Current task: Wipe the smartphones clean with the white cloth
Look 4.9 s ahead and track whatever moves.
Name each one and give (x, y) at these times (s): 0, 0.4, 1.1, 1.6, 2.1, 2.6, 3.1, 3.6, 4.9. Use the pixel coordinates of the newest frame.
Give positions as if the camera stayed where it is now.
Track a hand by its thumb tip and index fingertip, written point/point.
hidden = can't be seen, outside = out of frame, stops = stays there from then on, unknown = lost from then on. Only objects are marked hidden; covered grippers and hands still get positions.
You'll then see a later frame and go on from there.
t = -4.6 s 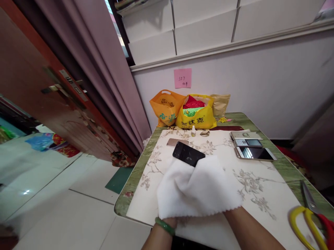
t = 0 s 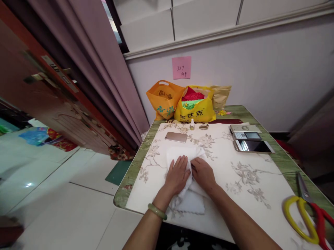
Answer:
white cloth: (187, 179) (187, 184) (187, 182) (185, 179) (181, 181) (179, 189) (183, 184) (195, 188) (192, 186)
left hand: (188, 171)/(187, 159) (176, 171)/(175, 159) (185, 167)/(185, 156) (156, 167)/(154, 159) (198, 221)/(198, 208) (191, 240)/(194, 240) (188, 220)/(190, 223) (192, 205)/(188, 201) (182, 174)/(181, 157)
right hand: (194, 166)/(191, 167) (196, 162)/(198, 164) (189, 164)/(188, 166) (218, 163)/(219, 163) (194, 151)/(195, 146) (191, 154)/(191, 150) (196, 154)/(192, 143) (181, 176)/(182, 165) (189, 154)/(190, 149)

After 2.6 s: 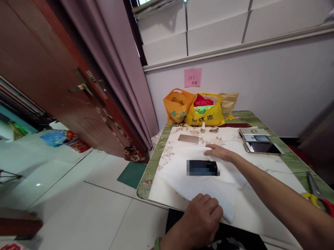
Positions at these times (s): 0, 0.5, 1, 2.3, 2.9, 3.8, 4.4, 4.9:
white cloth: (198, 181) (205, 173) (212, 180) (208, 180) (209, 174) (208, 186) (205, 180) (205, 180)
black smartphone: (202, 168) (202, 168) hidden (203, 162) (197, 162) (200, 166) stops
left hand: (215, 217)/(218, 217) (212, 199)/(215, 202) (212, 193)/(207, 190) (198, 170)/(197, 154) (198, 172)/(188, 164) (197, 182)/(192, 172) (180, 168)/(176, 163) unknown
right hand: (205, 152)/(205, 149) (212, 151)/(207, 142) (198, 171)/(198, 162) (205, 151)/(205, 147) (215, 136)/(214, 139) (198, 156)/(200, 157) (212, 140)/(212, 139) (233, 159)/(239, 156)

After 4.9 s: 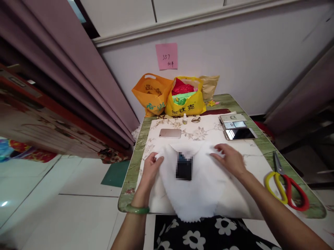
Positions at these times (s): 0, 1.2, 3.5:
white cloth: (190, 179) (197, 179) (183, 181)
black smartphone: (184, 166) hidden (178, 158)
right hand: (215, 155)/(221, 150) (203, 157)/(202, 157) (179, 172)/(186, 163)

